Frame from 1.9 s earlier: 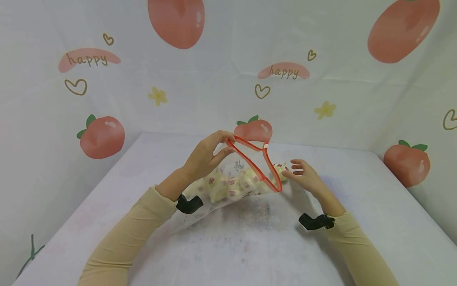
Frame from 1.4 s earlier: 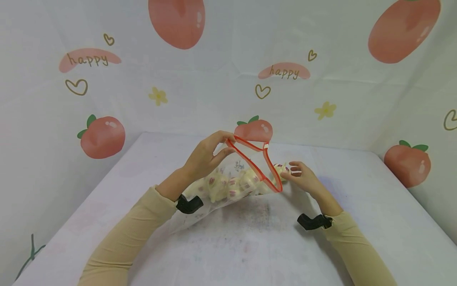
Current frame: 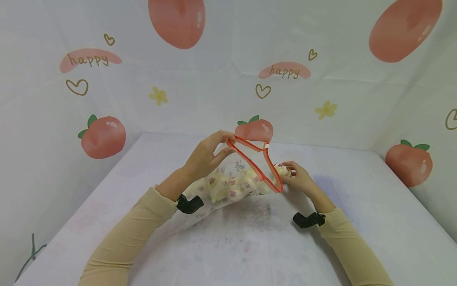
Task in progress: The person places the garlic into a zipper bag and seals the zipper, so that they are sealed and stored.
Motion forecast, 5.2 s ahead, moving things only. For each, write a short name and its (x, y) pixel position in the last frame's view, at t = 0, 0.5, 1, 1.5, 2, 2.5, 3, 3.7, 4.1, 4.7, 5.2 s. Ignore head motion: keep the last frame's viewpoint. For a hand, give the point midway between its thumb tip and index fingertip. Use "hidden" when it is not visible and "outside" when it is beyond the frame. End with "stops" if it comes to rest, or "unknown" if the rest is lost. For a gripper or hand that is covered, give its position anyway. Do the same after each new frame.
garlic bulb with purple streaks: (283, 172) (283, 171) (286, 167) (289, 162) (293, 158) (295, 155) (295, 154) (291, 153) (287, 155) (276, 158) (269, 161)
right hand: (280, 171) (281, 169) (285, 166) (289, 162) (293, 158) (295, 155) (295, 153) (291, 153) (287, 155) (275, 159) (267, 162)

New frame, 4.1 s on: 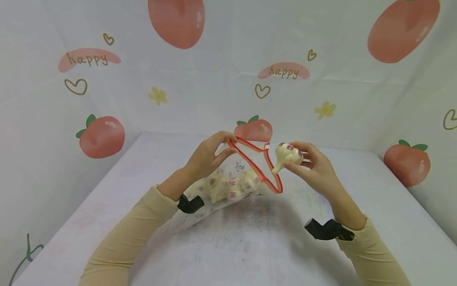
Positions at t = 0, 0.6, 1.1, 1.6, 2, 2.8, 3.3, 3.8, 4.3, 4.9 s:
garlic bulb with purple streaks: (287, 155) (276, 158) (269, 161) (264, 163) (261, 164) (256, 164) (248, 168) (237, 181) (237, 183) (241, 191)
left hand: (234, 148) (234, 148) (235, 148) (235, 148) (235, 148) (236, 148) (236, 148) (236, 148) (236, 149) (244, 156)
right hand: (286, 155) (275, 159) (267, 162) (262, 163) (259, 164) (257, 164) (254, 166) (256, 168) (272, 153) (268, 158)

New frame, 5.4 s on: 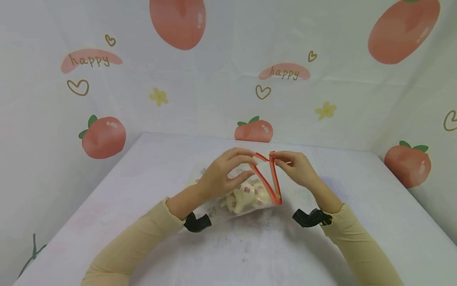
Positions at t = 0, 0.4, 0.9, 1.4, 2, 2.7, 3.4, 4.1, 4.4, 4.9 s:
clear zipper bag with red seal: (234, 191) (230, 185) (230, 184) (231, 181) (236, 177) (237, 177) (235, 177) (236, 179) (236, 177) (239, 183)
garlic bulb with purple streaks: (243, 196) hidden hidden hidden (242, 182) (239, 189) (239, 189) (238, 189) (240, 192) (243, 196)
left hand: (254, 171) (274, 208) (273, 205) (263, 200) (248, 210) (244, 222) (241, 224) (242, 223) (248, 207) (263, 163)
right hand: (271, 158) (272, 159) (272, 160) (277, 157) (289, 153) (291, 159) (289, 161) (289, 160) (288, 161) (284, 163)

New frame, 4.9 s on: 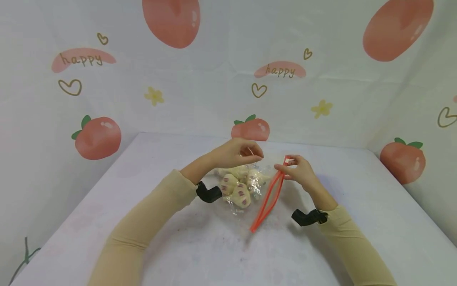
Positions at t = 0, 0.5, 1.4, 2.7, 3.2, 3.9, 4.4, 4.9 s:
clear zipper bag with red seal: (236, 183) (237, 187) (233, 190) (232, 190) (231, 189) (228, 188) stops
left hand: (259, 162) (268, 148) (282, 153) (280, 153) (276, 148) (272, 146) (271, 145) (269, 143)
right hand: (280, 161) (278, 162) (277, 161) (278, 159) (273, 164) (268, 170) (267, 175) (265, 182)

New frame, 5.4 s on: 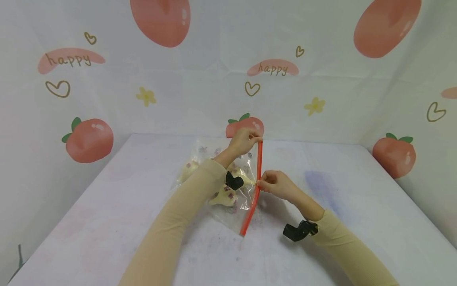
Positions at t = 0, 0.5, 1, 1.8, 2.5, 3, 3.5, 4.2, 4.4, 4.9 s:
left hand: (261, 140) (259, 139) (258, 138) (253, 134) (249, 130) (247, 128) (244, 125) (240, 123) (240, 123) (243, 126)
right hand: (257, 186) (256, 191) (255, 193) (251, 201) (249, 206) (249, 210) (248, 214) (248, 220) (249, 220) (247, 203)

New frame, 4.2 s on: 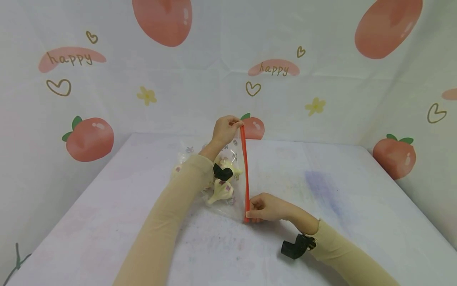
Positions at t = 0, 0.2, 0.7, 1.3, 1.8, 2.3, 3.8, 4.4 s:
clear zipper bag with red seal: (215, 180) (215, 180) (215, 182) (220, 181) (229, 177) (241, 179) stops
garlic bulb with purple streaks: (223, 191) (222, 191) (223, 192) (226, 193) (245, 191) (258, 190) stops
left hand: (241, 123) (241, 123) (243, 126) (236, 132) (198, 150) (195, 180) (196, 176) (196, 185)
right hand: (248, 220) (249, 220) (247, 203) (253, 185) (270, 177) (281, 174) (281, 176) (281, 182)

